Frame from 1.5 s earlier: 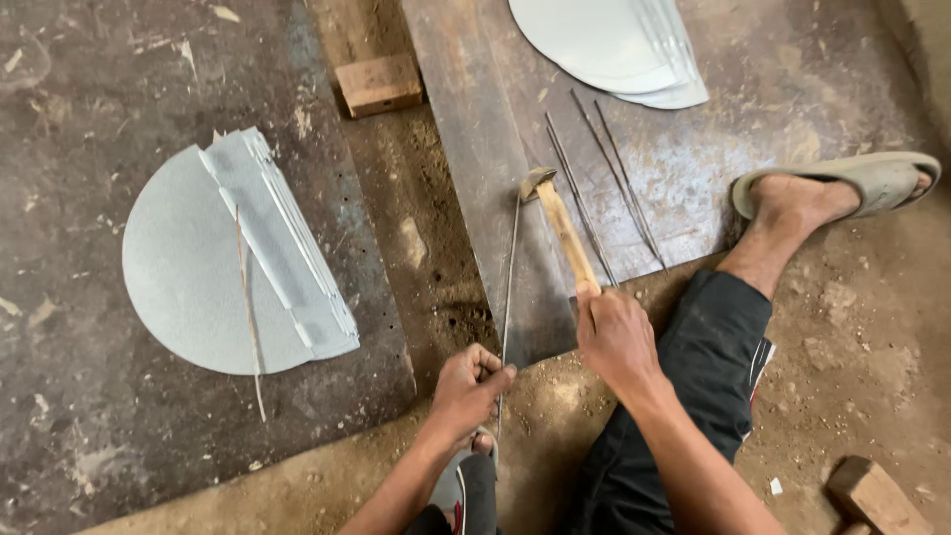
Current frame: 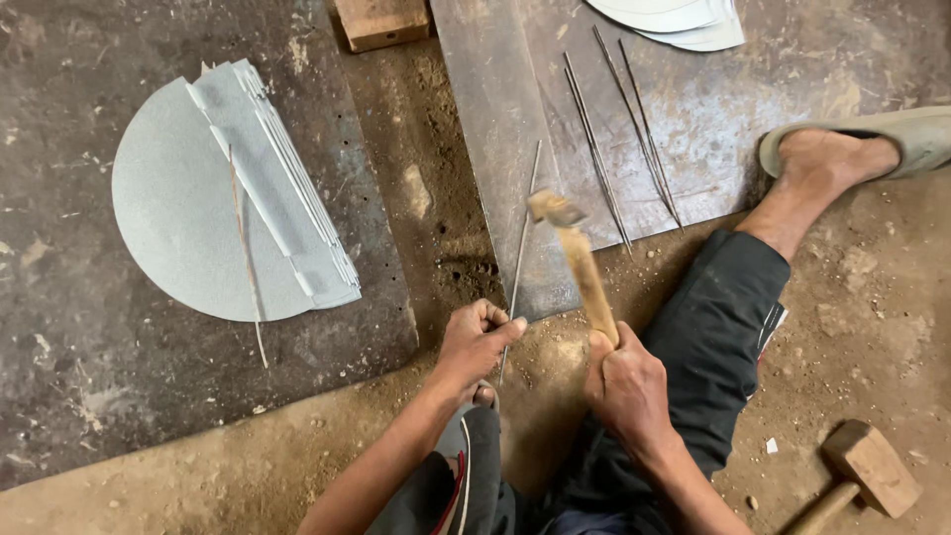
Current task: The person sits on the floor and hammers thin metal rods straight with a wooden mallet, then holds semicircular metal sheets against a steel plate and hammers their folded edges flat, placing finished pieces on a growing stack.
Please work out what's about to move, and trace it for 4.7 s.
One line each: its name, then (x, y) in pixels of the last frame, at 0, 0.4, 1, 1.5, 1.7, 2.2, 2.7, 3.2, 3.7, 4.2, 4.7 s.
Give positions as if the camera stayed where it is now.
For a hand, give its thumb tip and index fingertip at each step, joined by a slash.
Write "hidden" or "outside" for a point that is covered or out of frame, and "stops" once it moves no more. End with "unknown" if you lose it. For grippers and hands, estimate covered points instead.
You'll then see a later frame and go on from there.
small hammer with wooden handle: (582, 267) (575, 286) (573, 293) (560, 248) (570, 215) (565, 211) (563, 266) (539, 334) (531, 329) (576, 320) (584, 314)
thin metal rod: (522, 259) (519, 259) (511, 261) (511, 261) (510, 266) (507, 255) (505, 253) (505, 155) (627, 152) stops
left hand: (523, 321)/(506, 329) (520, 324)/(504, 330) (516, 325)/(503, 332) (516, 326)/(504, 332) (516, 324)/(505, 330) (510, 326)/(503, 330) (508, 327)/(501, 331) (508, 224)/(500, 215) (628, 198)/(590, 158) (253, 318)/(237, 312) (257, 289)/(241, 290)
right hand: (596, 329)/(597, 341) (595, 353)/(601, 367) (589, 358)/(600, 384) (574, 312)/(586, 331) (581, 276)/(582, 295) (575, 272)/(584, 307) (575, 328)/(585, 350) (553, 387)/(562, 417) (546, 377)/(551, 404) (589, 379)/(586, 397) (593, 369)/(589, 385)

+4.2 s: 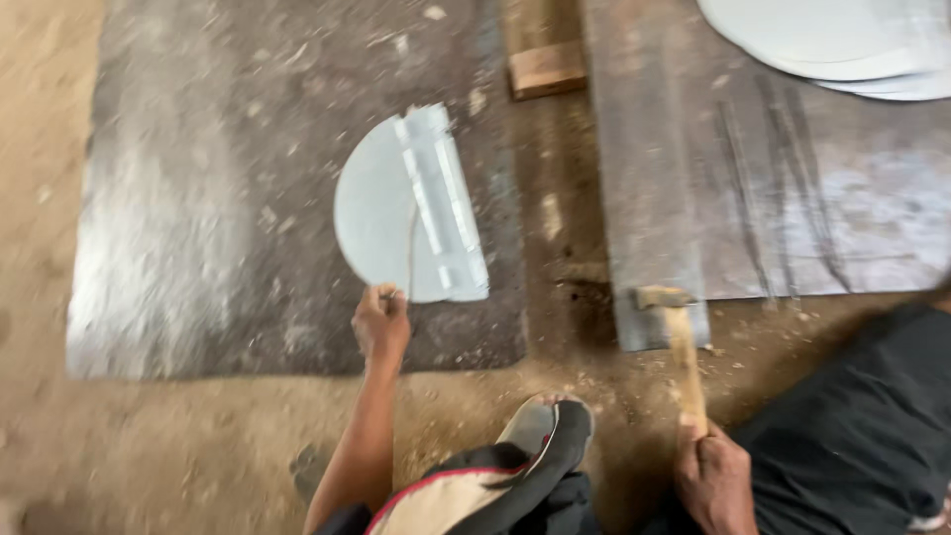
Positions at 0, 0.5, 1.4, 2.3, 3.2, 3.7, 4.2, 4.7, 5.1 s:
small hammer with wooden handle: (685, 361) (696, 359) (678, 362) (685, 319) (717, 221) (707, 207) (703, 209) (718, 200) (686, 204)
thin metal rod: (410, 253) (409, 230) (386, 269) (625, 240) (616, 267) (612, 273) (613, 278) (617, 276) (614, 271)
left hand: (401, 291)/(391, 284) (408, 270)/(397, 269) (416, 316)/(399, 303) (606, 306)/(611, 312) (600, 332)/(601, 339) (596, 336)/(599, 343) (599, 338)/(603, 347) (601, 338)/(607, 347) (592, 337)/(598, 347)
right hand: (687, 424)/(681, 443) (695, 417)/(688, 434) (682, 416)/(674, 444) (687, 387)/(688, 403) (708, 286)/(715, 327) (711, 265)/(718, 305) (704, 267)/(716, 306) (713, 264)/(721, 305) (696, 261)/(699, 291)

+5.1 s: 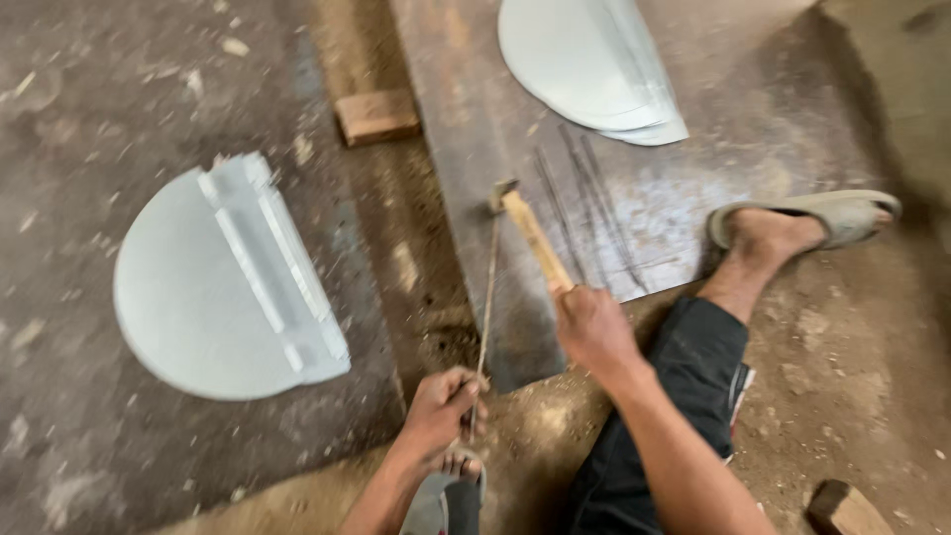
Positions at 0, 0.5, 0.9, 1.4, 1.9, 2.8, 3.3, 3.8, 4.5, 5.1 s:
small hammer with wooden handle: (536, 241) (529, 249) (506, 255) (530, 242) (545, 261) (555, 335) (567, 344) (546, 296) (560, 326) (550, 326)
thin metal rod: (487, 315) (479, 325) (460, 310) (477, 311) (494, 317) (498, 303) stops
left hand: (476, 383)/(484, 391) (461, 379)/(471, 381) (464, 367)/(460, 364) (474, 374)/(474, 376) (487, 374)/(492, 379) (493, 373)/(497, 377) stops
right hand: (556, 292)/(563, 319) (541, 305)/(549, 320) (514, 309)/(517, 319) (539, 314)/(543, 331) (560, 317)/(575, 351) (578, 392)/(587, 418) (582, 405)/(586, 427) (565, 356)/(578, 383) (575, 386)/(588, 419) (569, 382)/(581, 409)

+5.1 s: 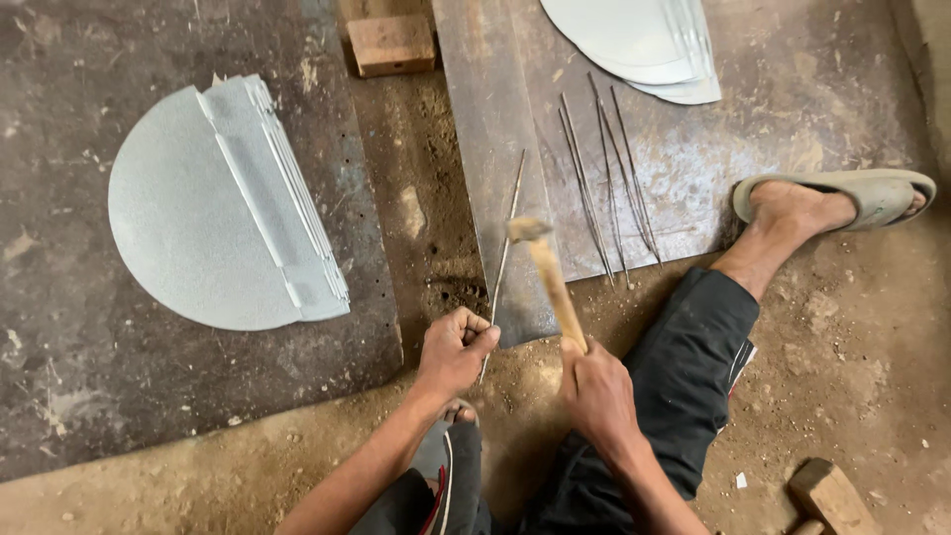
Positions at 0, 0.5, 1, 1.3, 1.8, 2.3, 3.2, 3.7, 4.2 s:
small hammer with wooden handle: (553, 285) (560, 230) (580, 184) (561, 217) (548, 316) (536, 335) (538, 332) (553, 312) (578, 282)
thin metal rod: (502, 263) (500, 266) (498, 272) (497, 272) (493, 265) (483, 248) (477, 240) (493, 266) (507, 264)
left hand: (495, 332)/(487, 336) (492, 336)/(484, 342) (490, 338)/(483, 343) (493, 334)/(485, 339) (488, 332)/(479, 338) (467, 294)/(482, 277) (470, 304)/(475, 302) (486, 332)/(485, 336) (498, 330)/(495, 338)
right hand: (567, 342)/(576, 370) (564, 287)/(573, 314) (573, 242)/(581, 278) (567, 273)/(580, 307) (564, 369)/(570, 382) (545, 387)/(549, 414) (544, 384)/(552, 417) (562, 370)/(570, 402) (571, 344)/(572, 373)

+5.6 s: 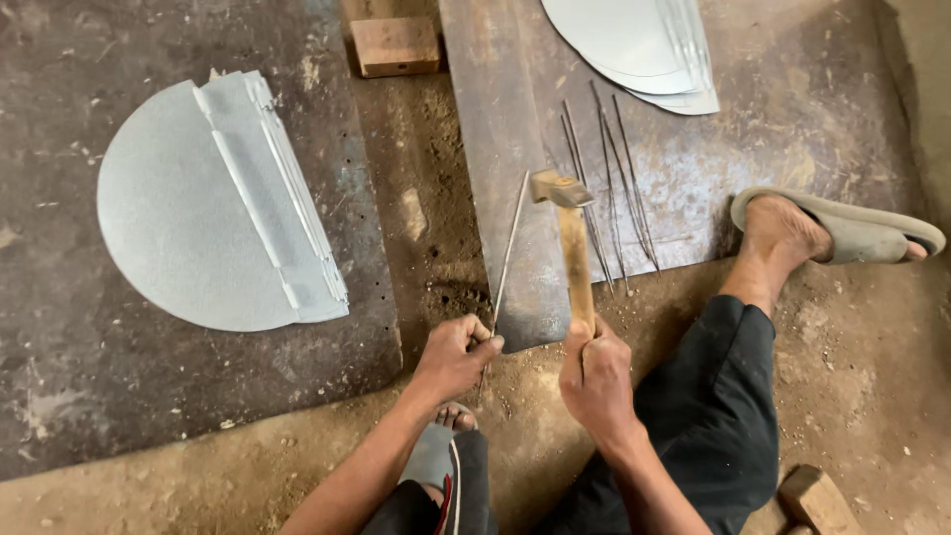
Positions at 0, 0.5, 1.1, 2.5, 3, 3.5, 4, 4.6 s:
small hammer with wooden handle: (575, 259) (592, 209) (567, 265) (560, 336) (560, 266) (566, 235) (551, 268) (611, 326)
thin metal rod: (502, 279) (503, 285) (506, 275) (501, 268) (498, 273) (499, 278) (498, 273) (478, 256)
left hand: (498, 343)/(484, 348) (500, 345)/(485, 353) (501, 340)/(484, 347) (492, 339)/(484, 346) (491, 341)/(483, 348) (494, 339)/(488, 347) (490, 338)/(485, 347) (469, 330)/(469, 336)
right hand: (569, 314)/(576, 351) (584, 273)/(585, 312) (570, 325)/(582, 358) (572, 398)/(573, 406) (566, 328)/(573, 356) (574, 291)/(586, 327) (561, 324)/(573, 359) (619, 385)/(605, 417)

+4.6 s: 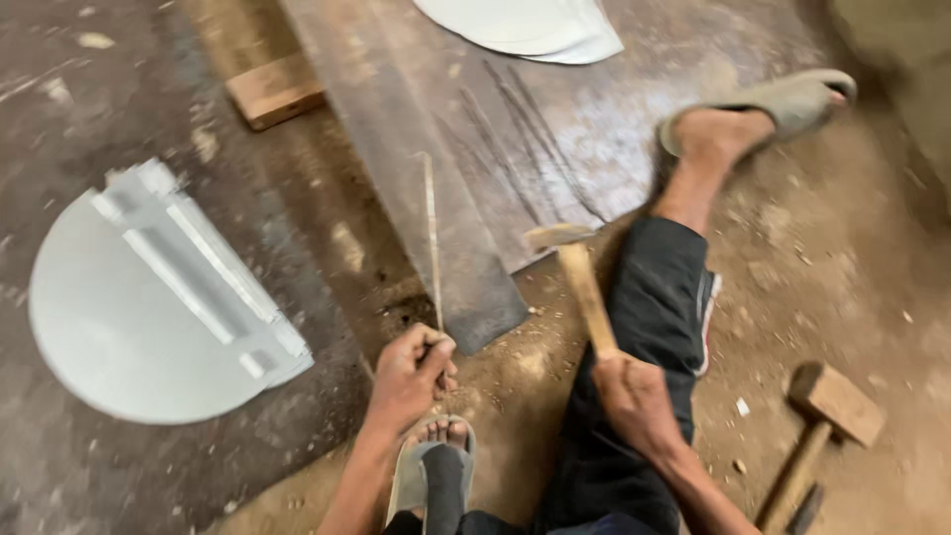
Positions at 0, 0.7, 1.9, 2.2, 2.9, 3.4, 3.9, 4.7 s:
small hammer with wooden handle: (585, 294) (773, 420) hidden hidden (764, 399) stops
thin metal rod: (435, 267) (497, 237) (696, 352) (588, 262) (503, 289) (503, 286) (513, 269) (481, 201)
wooden mallet: (825, 424) (825, 424) (588, 330) stops
semicircular metal sheet with folded edge: (131, 318) (131, 318) (131, 318) (131, 318) (131, 318) (252, 237) (407, 221) (421, 221)
left hand: (449, 341)/(451, 346) (489, 341)/(492, 329) (702, 457)/(683, 439) (629, 370)/(607, 363) (236, 311)/(188, 305) (308, 286)/(279, 265) (473, 251)/(461, 215) (475, 215)/(476, 159)
right hand: (608, 349)/(605, 383) (748, 448)/(748, 460) (600, 416)/(599, 389) (624, 398)/(608, 389) (548, 391)/(551, 389) (540, 381)/(540, 370) (547, 378)/(549, 362) (582, 343)/(595, 330)

